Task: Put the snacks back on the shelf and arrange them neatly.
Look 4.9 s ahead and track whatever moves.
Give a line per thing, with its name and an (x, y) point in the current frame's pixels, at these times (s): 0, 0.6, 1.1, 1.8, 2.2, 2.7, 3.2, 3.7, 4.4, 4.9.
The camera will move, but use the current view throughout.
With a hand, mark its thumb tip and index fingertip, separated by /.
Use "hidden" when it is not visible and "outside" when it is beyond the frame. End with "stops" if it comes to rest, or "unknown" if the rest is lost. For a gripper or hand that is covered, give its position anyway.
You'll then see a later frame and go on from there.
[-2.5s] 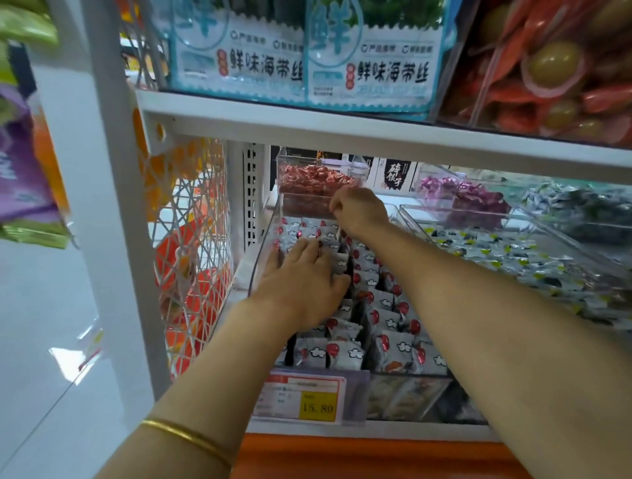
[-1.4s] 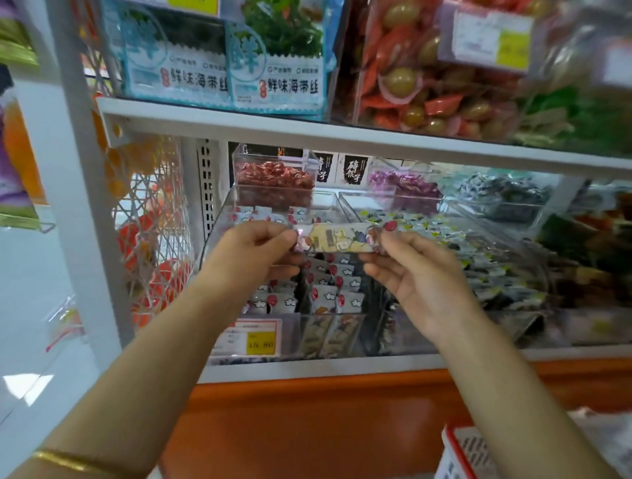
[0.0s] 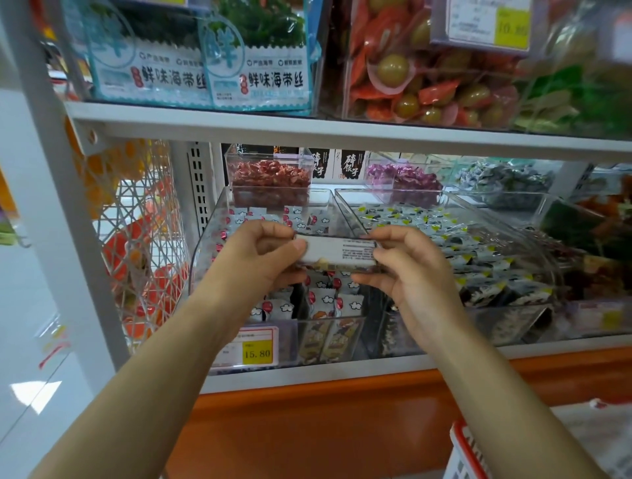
white and yellow cartoon snack bar: (336, 253) (346, 274) (337, 271) (325, 246) (304, 186) (278, 201) hidden hidden hidden hidden
white and yellow cartoon snack bar: (318, 323) (318, 323) (318, 323) (318, 323) (318, 323) (318, 323) (318, 323) (318, 323) (316, 333) (355, 250)
left hand: (303, 238)/(297, 236) (331, 257)/(333, 257) (330, 269)/(330, 265) (297, 230)/(306, 241) (296, 246)/(281, 218) (295, 259)/(280, 234) (292, 264)/(270, 235) (289, 265)/(267, 236) (285, 285)/(283, 252) (317, 256)/(320, 227)
right hand: (371, 249)/(365, 241) (359, 243)/(361, 257) (355, 247)/(352, 261) (335, 256)/(342, 221) (307, 176)/(319, 170) (274, 204)/(278, 193) (278, 222)/(281, 228) (265, 233)/(265, 234) (303, 295)/(307, 289) (408, 224)/(400, 231)

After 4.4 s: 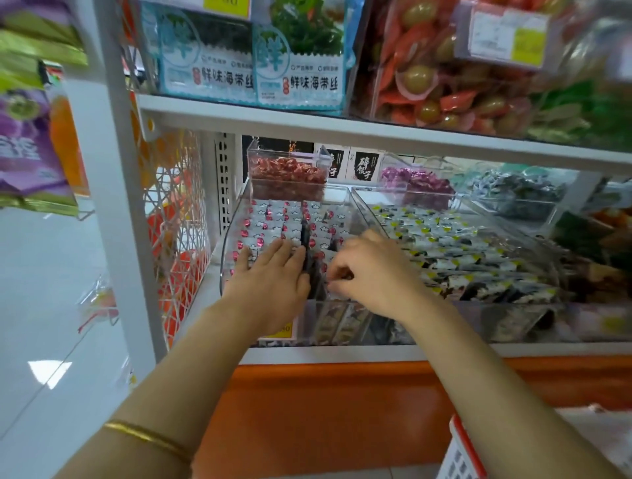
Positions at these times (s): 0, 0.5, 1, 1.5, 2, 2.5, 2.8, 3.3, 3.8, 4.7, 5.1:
white and yellow cartoon snack bar: (331, 315) (373, 240) (350, 233) (375, 238) (373, 242) (379, 258) (368, 265) (367, 258) (357, 238) (320, 307) (328, 305)
left hand: (305, 269)/(304, 241) (339, 242)/(342, 218) (305, 218)/(319, 223) (331, 242)/(349, 220) (336, 238)/(345, 212) (355, 251)/(355, 238) (350, 244)/(338, 262) (340, 247)/(348, 232) (322, 224)/(334, 222) (304, 278)/(323, 261) (295, 260)/(317, 241)
right hand: (322, 279)/(325, 275) (422, 220)/(415, 225) (394, 250)/(394, 226) (423, 228)/(412, 215) (395, 241)/(394, 218) (396, 237)/(397, 242) (390, 241)/(388, 243) (390, 248)/(382, 254) (375, 249)/(376, 219) (327, 272)/(312, 267) (329, 244)/(319, 235)

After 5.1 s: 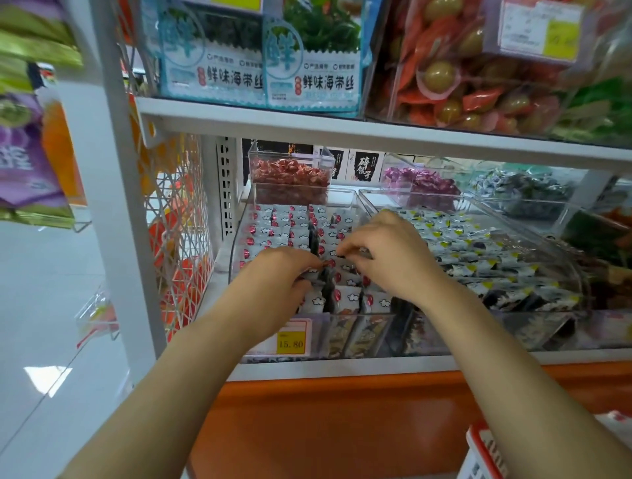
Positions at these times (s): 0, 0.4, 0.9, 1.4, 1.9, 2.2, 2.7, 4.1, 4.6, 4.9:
white and yellow cartoon snack bar: (346, 278) (351, 259) (372, 247) (374, 239) (383, 241) (384, 244) (395, 262) (411, 246) (400, 250) (358, 261)
left hand: (307, 270)/(329, 249) (302, 251)/(322, 231) (329, 238)/(338, 236) (318, 231)/(325, 243) (333, 255)/(345, 242) (343, 245)/(344, 233) (357, 269)/(368, 226) (350, 279)/(335, 265) (343, 285)/(336, 289) (337, 282)/(329, 290)
right hand: (341, 252)/(330, 242) (362, 233)/(366, 235) (414, 240)/(407, 240) (415, 255)/(407, 242) (419, 253)/(423, 244) (418, 242)/(419, 241) (408, 243)/(411, 256) (437, 228)/(435, 230) (394, 247)/(409, 213) (341, 263)/(347, 226)

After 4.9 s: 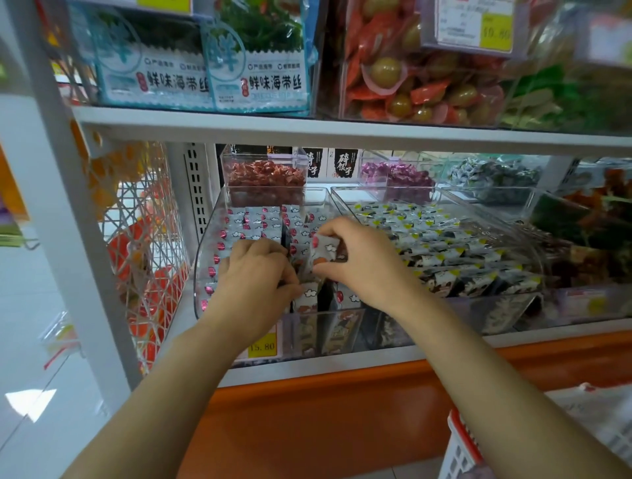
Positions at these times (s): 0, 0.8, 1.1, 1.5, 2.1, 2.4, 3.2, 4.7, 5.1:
white and yellow cartoon snack bar: (320, 259) (312, 279) (312, 279) (312, 279) (312, 279) (312, 279) (312, 279) (312, 279) hidden
white and yellow cartoon snack bar: hidden hidden (312, 267) (331, 235) (331, 236) (343, 241) (348, 260) (341, 238) (370, 235)
left hand: (306, 281)/(297, 289) (274, 260)/(282, 255) (272, 259)/(282, 251) (298, 241)/(295, 231) (286, 232)/(283, 239) (298, 245)/(294, 249) (327, 262)/(330, 234) (307, 223)/(320, 223) (314, 271)/(323, 258)
right hand: (308, 261)/(313, 225) (317, 242)/(299, 241) (306, 250)/(303, 247) (374, 213)/(373, 215) (377, 246)/(370, 235) (390, 228)/(383, 232) (375, 237)/(373, 251) (371, 235)/(373, 212) (388, 225)/(393, 221)

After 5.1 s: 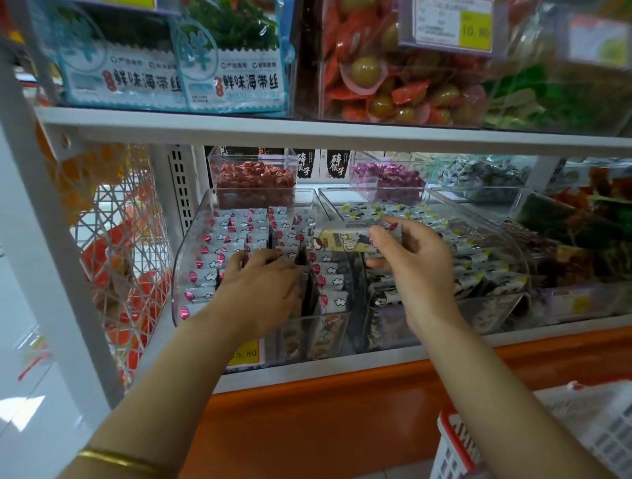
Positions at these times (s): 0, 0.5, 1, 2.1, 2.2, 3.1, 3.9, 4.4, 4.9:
white and yellow cartoon snack bar: (354, 238) (304, 248) (286, 269) hidden hidden hidden hidden hidden hidden
white and yellow cartoon snack bar: hidden hidden hidden hidden (287, 249) (324, 239) (328, 255) (330, 272) (322, 274)
left hand: (299, 275)/(309, 261) (292, 285)/(310, 277) (286, 281)/(274, 284) (243, 261)/(259, 258) (243, 258)/(257, 251) (275, 232)/(278, 241) (296, 255)/(303, 232) (313, 257)/(305, 262) (298, 258)/(298, 266)
right hand: (373, 227)/(377, 223) (290, 239)/(303, 217) (285, 265)/(277, 260) (280, 247)/(281, 245) (286, 227)/(289, 227) (369, 241)/(369, 238) (349, 240)/(344, 230) (344, 240)/(347, 267) (340, 242)/(338, 268)

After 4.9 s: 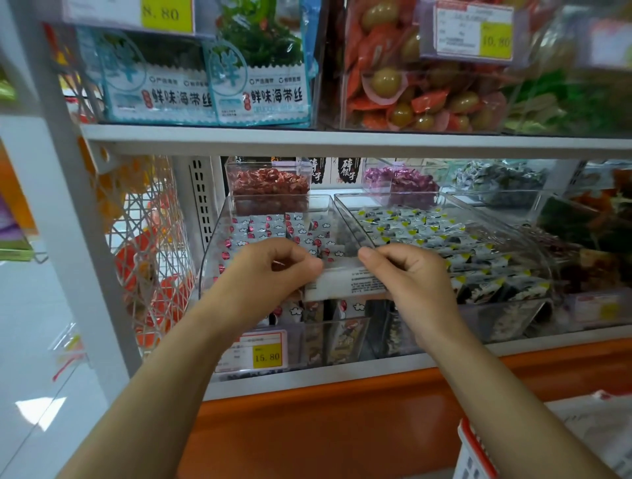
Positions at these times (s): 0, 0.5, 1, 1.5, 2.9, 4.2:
white and yellow cartoon snack bar: (344, 279) (341, 244) (379, 234) (328, 236) (301, 271) hidden
left hand: (320, 263)/(320, 271) (310, 236)/(317, 229) (327, 278)/(325, 259) (318, 295)/(324, 272) (300, 288)/(288, 255) (285, 266)/(277, 235)
right hand: (360, 248)/(358, 273) (356, 257)/(358, 223) (389, 228)/(399, 218) (324, 227)/(334, 209) (305, 277)/(301, 276) (325, 218)/(322, 222)

